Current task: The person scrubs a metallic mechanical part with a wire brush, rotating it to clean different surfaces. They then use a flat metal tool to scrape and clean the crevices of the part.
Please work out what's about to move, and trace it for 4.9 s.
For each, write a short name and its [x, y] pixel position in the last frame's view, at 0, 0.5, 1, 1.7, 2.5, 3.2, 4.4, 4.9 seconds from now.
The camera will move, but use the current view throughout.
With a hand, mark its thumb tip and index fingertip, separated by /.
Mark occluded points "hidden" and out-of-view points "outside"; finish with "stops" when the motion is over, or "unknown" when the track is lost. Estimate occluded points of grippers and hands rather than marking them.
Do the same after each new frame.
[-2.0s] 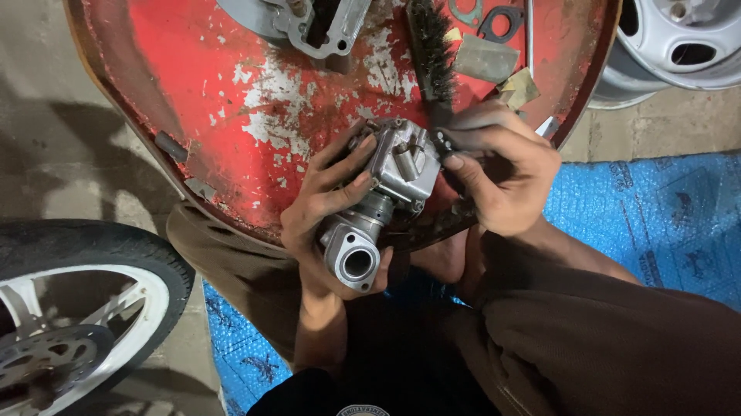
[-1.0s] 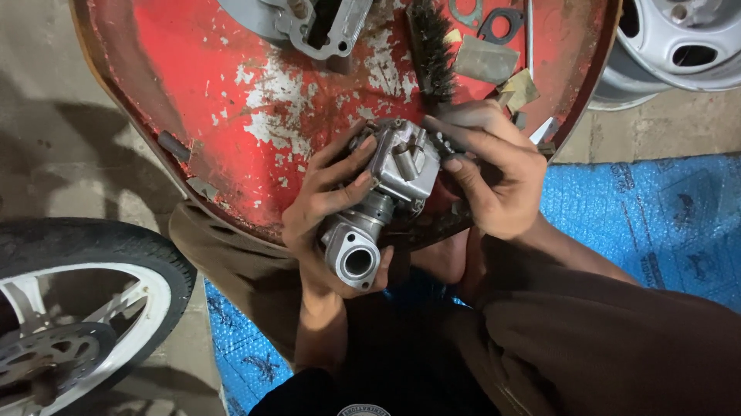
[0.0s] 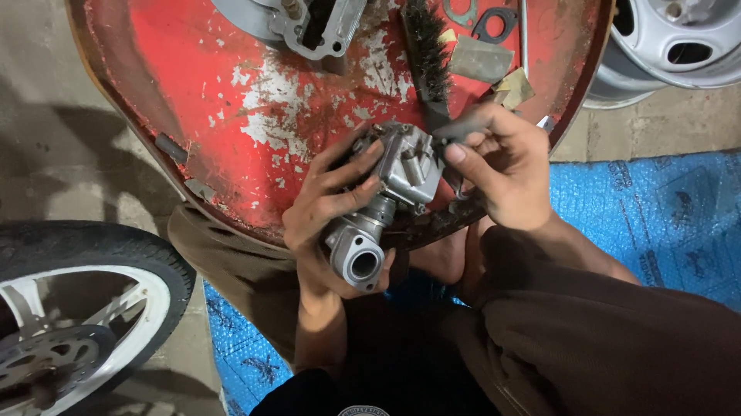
silver metal carburetor: [388, 194] [387, 200] [388, 202] [402, 202] [382, 200] [369, 191] [365, 182] [371, 196]
small folded gray sandpaper piece: [452, 135] [459, 147] [460, 150] [463, 125] [449, 147] [444, 159] [457, 164] [446, 174]
left hand: [402, 253]/[383, 185] [399, 257]/[383, 194] [399, 262]/[388, 201] [406, 265]/[402, 193] [385, 258]/[377, 190] [359, 212]/[335, 192] [347, 192]/[315, 175] [360, 204]/[328, 187]
right hand: [449, 153]/[451, 141] [455, 165]/[465, 164] [455, 166]/[474, 177] [452, 137]/[471, 150] [444, 162]/[420, 122] [440, 169]/[429, 162] [450, 171]/[465, 169] [440, 193]/[444, 162]

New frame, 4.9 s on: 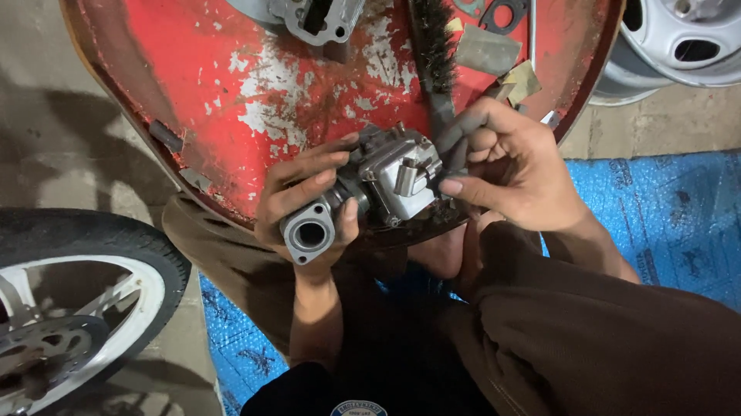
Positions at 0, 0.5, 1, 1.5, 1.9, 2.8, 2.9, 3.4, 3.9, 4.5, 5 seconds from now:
small folded gray sandpaper piece: [450, 165] [446, 171] [472, 128] [446, 140] [445, 146] [428, 139] [425, 138] [425, 139] [447, 139] [416, 150] [427, 152]
left hand: [361, 196]/[328, 177] [356, 193]/[331, 177] [347, 186]/[324, 175] [354, 194]/[330, 184] [354, 197]/[331, 185] [357, 197]/[337, 187] [356, 197]/[335, 187] [360, 200]/[343, 187] [360, 194]/[340, 183] [354, 197]/[337, 185] [362, 193]/[344, 182]
right hand: [444, 185]/[449, 153] [440, 192]/[462, 176] [468, 132]/[472, 139] [439, 153]/[452, 152] [438, 161]/[453, 143] [423, 164]/[430, 140] [419, 163]/[427, 140] [420, 161]/[435, 142] [453, 151]/[454, 136] [421, 159]/[422, 136] [435, 164]/[434, 144]

